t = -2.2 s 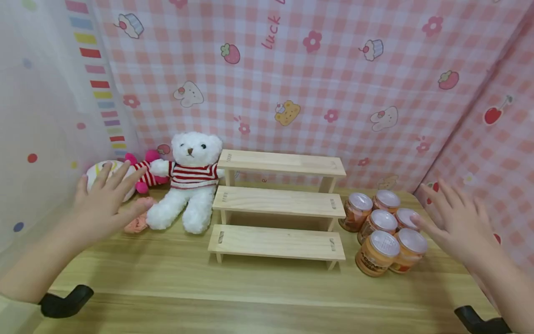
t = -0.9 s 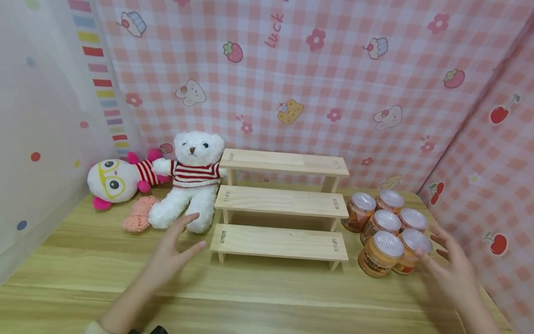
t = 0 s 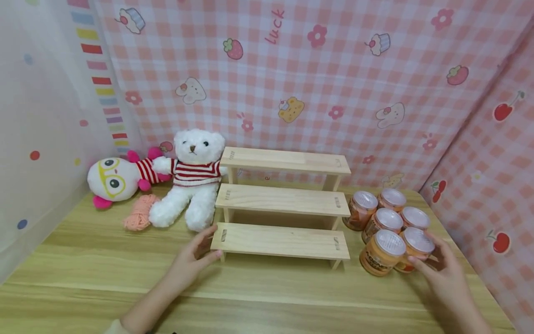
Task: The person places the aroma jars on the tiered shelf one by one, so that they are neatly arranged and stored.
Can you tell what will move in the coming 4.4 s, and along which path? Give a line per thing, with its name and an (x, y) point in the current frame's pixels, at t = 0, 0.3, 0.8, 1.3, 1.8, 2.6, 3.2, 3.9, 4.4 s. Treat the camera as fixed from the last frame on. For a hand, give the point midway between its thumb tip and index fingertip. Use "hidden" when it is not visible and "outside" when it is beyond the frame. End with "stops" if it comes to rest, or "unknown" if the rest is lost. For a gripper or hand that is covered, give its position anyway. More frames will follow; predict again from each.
orange aroma jar with fruit label: (414, 250) (414, 250) (414, 251) (426, 249) (433, 236) (414, 207) (357, 185) (292, 155) (266, 145)
right hand: (409, 239) (409, 239) (411, 240) (423, 238) (431, 227) (414, 198) (359, 176) (292, 148) (267, 135)

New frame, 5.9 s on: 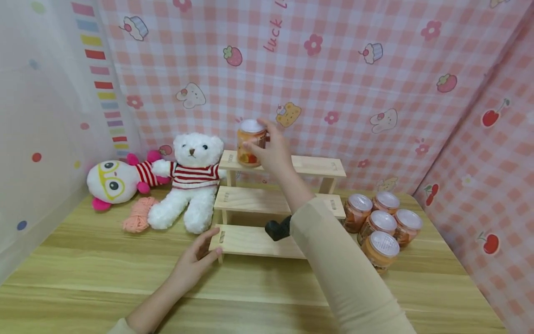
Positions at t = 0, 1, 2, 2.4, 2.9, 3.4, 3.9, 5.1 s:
right hand: (250, 132) (280, 153) (351, 212) (371, 227) (379, 238) (377, 244) (377, 246) (382, 235)

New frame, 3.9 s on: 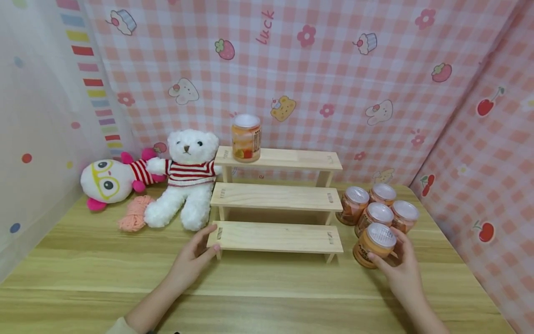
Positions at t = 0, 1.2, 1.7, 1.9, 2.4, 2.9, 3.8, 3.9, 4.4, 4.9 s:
orange aroma jar with dark lettering: (374, 246) (379, 235) (361, 212) (349, 201) (321, 172) (305, 153) (295, 139) stops
right hand: (374, 238) (379, 226) (362, 203) (351, 191) (324, 162) (307, 143) (296, 129) stops

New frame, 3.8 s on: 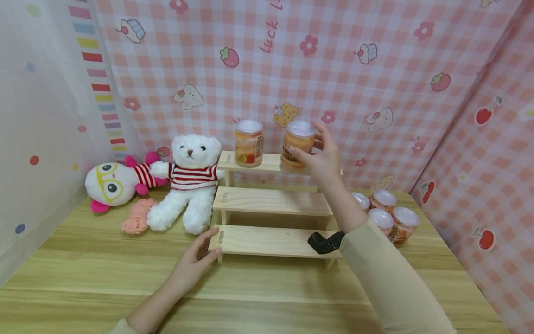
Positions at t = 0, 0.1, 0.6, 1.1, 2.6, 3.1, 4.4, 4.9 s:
right hand: (298, 135) (297, 135) (296, 136) (297, 137) (365, 183) (393, 200) (399, 217) (400, 216)

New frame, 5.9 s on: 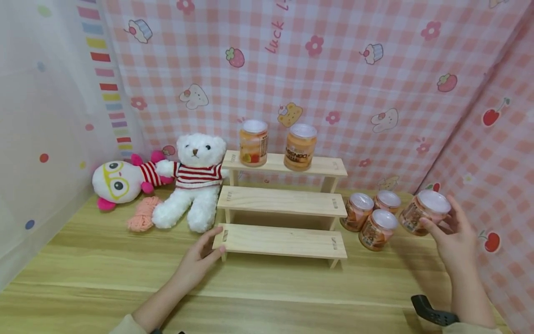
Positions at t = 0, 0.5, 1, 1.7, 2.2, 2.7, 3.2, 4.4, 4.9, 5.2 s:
peach-pink aroma jar: (424, 213) (409, 207) (380, 205) (321, 191) (288, 182) (265, 182) (257, 181) stops
right hand: (426, 203) (412, 198) (383, 196) (327, 182) (293, 174) (269, 173) (260, 171) (254, 172) (264, 175) (274, 179)

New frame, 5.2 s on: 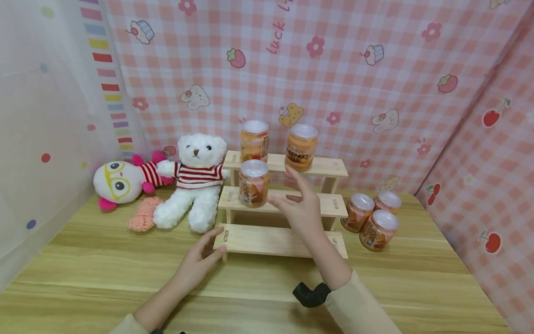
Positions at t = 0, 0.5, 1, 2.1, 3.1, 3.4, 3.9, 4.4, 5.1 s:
peach-pink aroma jar: (379, 231) (379, 231) hidden (378, 231) (378, 231) (380, 230) (386, 225) (383, 220) (351, 199)
right hand: (275, 180) (308, 191) (350, 204) (380, 218) (377, 223) (378, 221) (383, 216) (380, 210) (351, 192)

